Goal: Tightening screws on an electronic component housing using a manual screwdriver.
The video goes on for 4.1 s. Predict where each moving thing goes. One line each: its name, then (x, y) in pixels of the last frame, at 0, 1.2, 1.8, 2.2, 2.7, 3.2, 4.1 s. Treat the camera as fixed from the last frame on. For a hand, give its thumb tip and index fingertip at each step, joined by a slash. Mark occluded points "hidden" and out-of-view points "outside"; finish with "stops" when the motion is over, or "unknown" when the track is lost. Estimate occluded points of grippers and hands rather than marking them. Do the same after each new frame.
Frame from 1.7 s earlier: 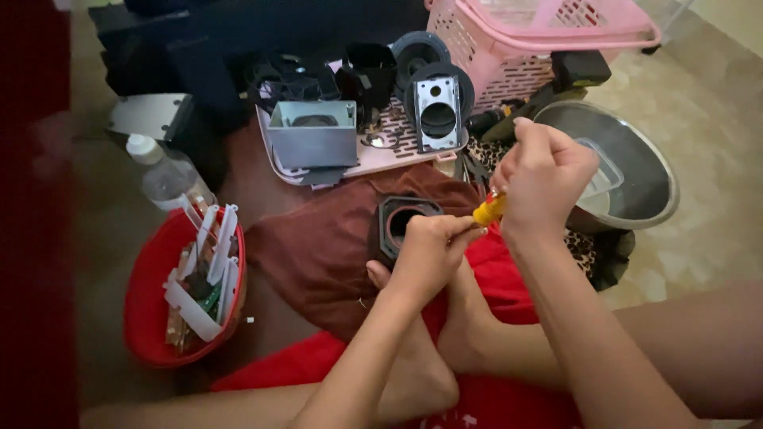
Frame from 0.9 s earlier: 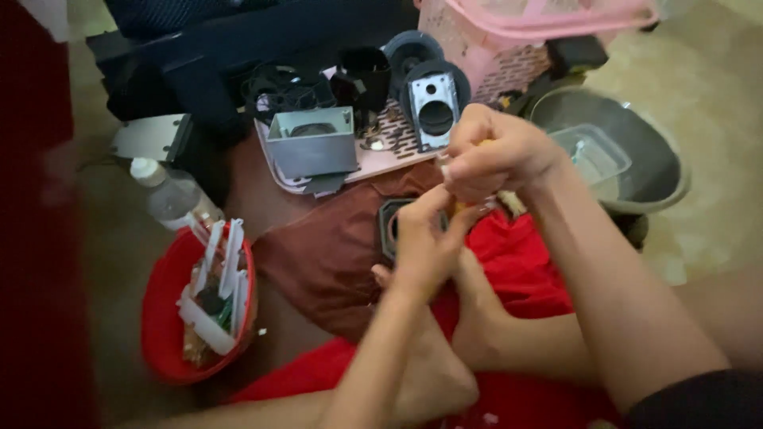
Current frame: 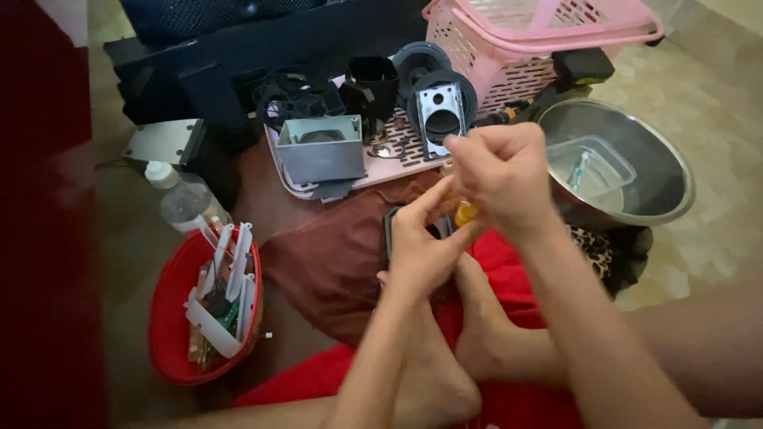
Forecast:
yellow and red screwdriver: (466, 210) hidden (469, 207) (473, 210) (481, 198) (485, 198) (460, 207)
left hand: (481, 226)/(465, 181) (475, 221)/(485, 223) (466, 235)/(465, 200) (473, 239)/(492, 216) (483, 226)/(486, 195) (499, 232)/(487, 189) (477, 225)/(460, 215)
right hand: (452, 140)/(476, 183) (459, 132)/(456, 152) (458, 139)/(482, 162) (455, 165)/(506, 171) (447, 136)/(478, 166) (479, 133)/(487, 155) (466, 118)/(465, 138)

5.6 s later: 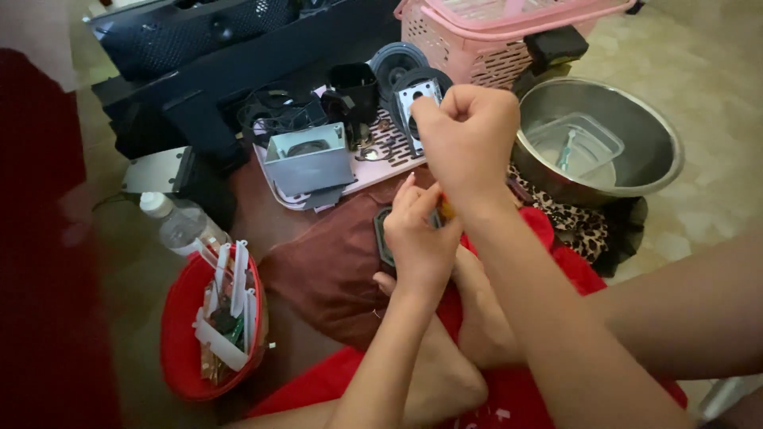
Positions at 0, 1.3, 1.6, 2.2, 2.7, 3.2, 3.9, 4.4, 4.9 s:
yellow and red screwdriver: (446, 205) (431, 210) (449, 203) (468, 191) (483, 182) (465, 152) (457, 170) (457, 186) (458, 184)
left hand: (461, 210)/(448, 186) (454, 211)/(448, 204) (452, 213)/(460, 187) (475, 188)/(475, 202) (482, 205)/(489, 178) (472, 193)/(468, 190) (476, 204)/(466, 199) (481, 211)/(470, 183) (487, 223)/(468, 187)
right hand: (438, 103)/(441, 130) (414, 121)/(434, 165) (411, 145)/(465, 173) (435, 110)/(443, 136) (451, 118)/(495, 169) (430, 138)/(447, 143) (443, 162)/(459, 166) (446, 152)/(476, 164) (444, 146)/(480, 164)

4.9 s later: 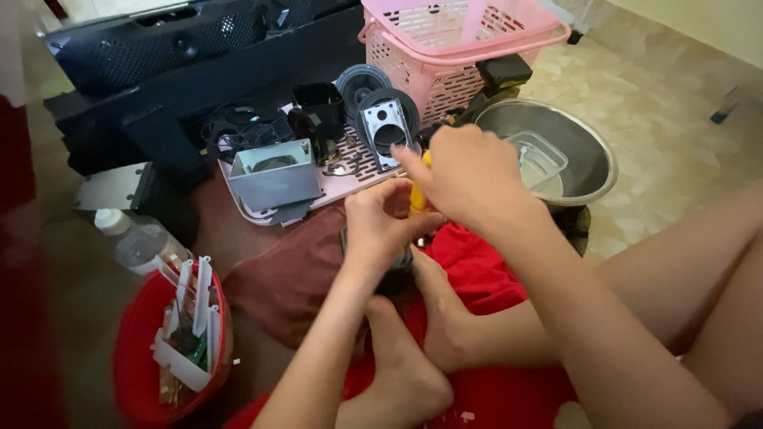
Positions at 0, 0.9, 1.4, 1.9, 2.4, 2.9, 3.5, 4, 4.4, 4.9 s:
yellow and red screwdriver: (420, 192) (490, 167) (495, 170) (488, 172) (484, 174) (440, 198) (406, 216) (353, 221) (347, 222) (355, 233)
black square housing with round opening: (381, 259) (392, 247) (396, 245) (393, 247) (388, 249) (382, 250) (379, 252) (374, 261) (377, 283) (377, 283)
left hand: (448, 227)/(429, 195) (396, 279)/(379, 223) (405, 282)/(381, 223) (398, 281)/(379, 222) (376, 284)/(364, 226) (373, 288)/(366, 223) (372, 288)/(361, 228) (368, 291)/(360, 235) (373, 288)/(364, 233) (351, 252)/(343, 216)
right hand: (404, 156)/(439, 173) (506, 138)/(528, 159) (510, 141)/(526, 165) (501, 144)/(514, 163) (497, 143)/(514, 167) (448, 168)/(463, 178) (398, 201)/(414, 203) (345, 202)/(353, 198) (328, 213)/(333, 207) (335, 242)/(333, 228)

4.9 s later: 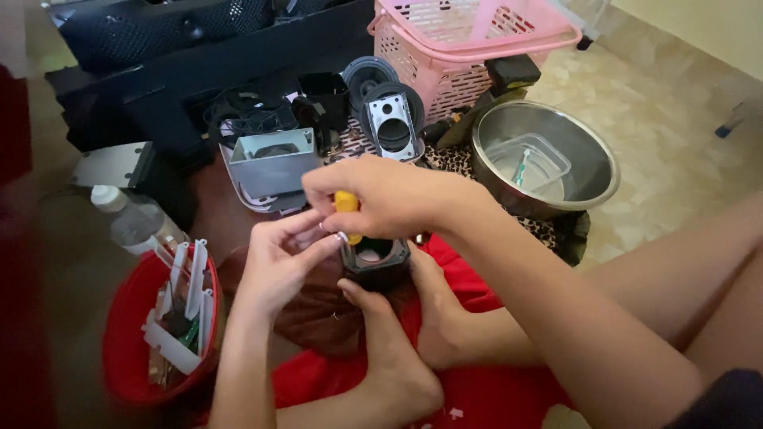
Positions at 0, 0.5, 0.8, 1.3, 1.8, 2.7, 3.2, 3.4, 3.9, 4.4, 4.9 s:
yellow and red screwdriver: (349, 222) (340, 225) (334, 227) (325, 231) (345, 211) (329, 216) (350, 230) (343, 226) hidden hidden hidden
left hand: (344, 241)/(337, 205) (361, 234)/(355, 236) (359, 239)/(353, 236) (350, 252)/(339, 236) (362, 228)/(360, 226) (355, 234)/(346, 227) (375, 232)/(357, 216) (381, 239)/(369, 228) (390, 203)/(365, 187) (389, 189)/(374, 214) (357, 170)/(344, 194)
right hand: (329, 229)/(327, 216) (311, 188)/(351, 201) (329, 206)/(344, 207) (328, 225)/(320, 216) (323, 198)/(379, 209) (312, 227)/(359, 208) (340, 198)/(370, 193) (341, 216)/(354, 200) (316, 196)/(370, 201) (339, 188)/(368, 200) (329, 192)/(364, 183)

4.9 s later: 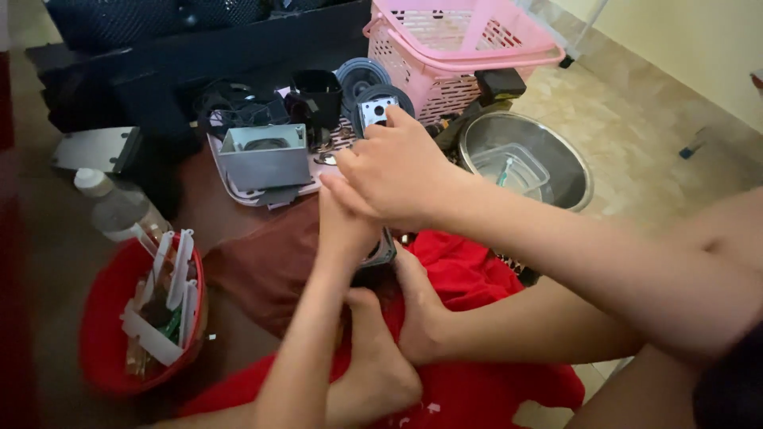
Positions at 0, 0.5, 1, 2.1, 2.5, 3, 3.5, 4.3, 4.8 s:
yellow and red screwdriver: hidden hidden (335, 180) hidden hidden (334, 200) (338, 192) (344, 180) (337, 180)
left hand: (357, 161)/(342, 181) (346, 164)/(332, 185) (359, 173)/(347, 193) (384, 180)/(369, 202) (375, 174)/(359, 200) (366, 181)/(361, 190) (368, 172)/(357, 167) (391, 178)/(380, 179) (407, 196)/(388, 189)
right hand: (329, 176)/(362, 173) (331, 190)/(353, 173) (315, 192)/(363, 180) (332, 161)/(378, 175) (330, 177)/(366, 176) (326, 182)/(336, 178) (319, 170)/(356, 196) (330, 183)/(362, 171) (354, 165)/(410, 185)

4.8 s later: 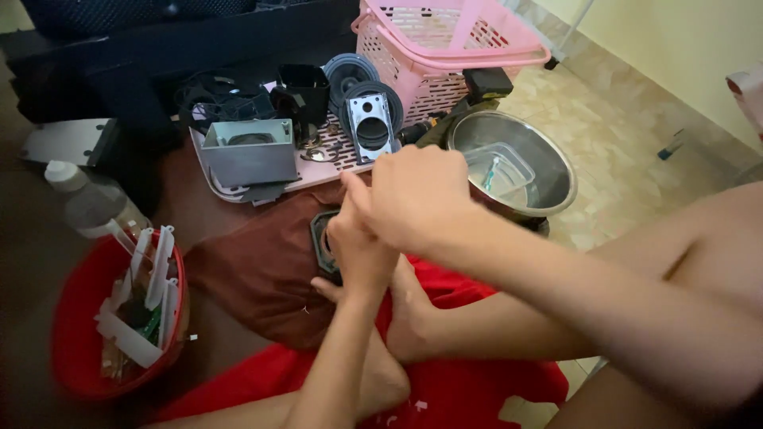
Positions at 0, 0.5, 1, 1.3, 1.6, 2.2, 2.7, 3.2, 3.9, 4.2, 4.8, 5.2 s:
yellow and red screwdriver: (325, 189) (318, 189) (311, 189) (338, 202) (362, 200) (402, 187) (435, 174) (438, 177) (435, 173) (391, 172) (336, 165) (328, 158)
black square housing with round opening: (334, 244) (334, 244) (334, 244) (334, 244) (334, 244) (350, 241) (357, 237) (353, 239) (352, 242) (350, 241) (347, 239) (338, 240)
left hand: (397, 205)/(378, 198) (343, 208)/(302, 181) (368, 205)/(321, 167) (389, 237)/(334, 193) (338, 289)/(293, 233) (355, 281)/(328, 205) (358, 273)/(339, 210) (355, 275)/(336, 215) (360, 281)/(336, 208) (360, 281)/(335, 207) (352, 278)/(327, 208) (351, 284)/(317, 212)
right hand: (342, 175)/(400, 195) (270, 201)/(308, 208) (288, 188)/(326, 183) (324, 191)/(356, 181) (336, 202)/(356, 200) (373, 180)/(395, 176) (420, 160)/(430, 172) (423, 163)/(439, 181) (410, 160)/(434, 167) (365, 162)/(389, 165) (317, 175)/(336, 166) (296, 152)/(331, 144)

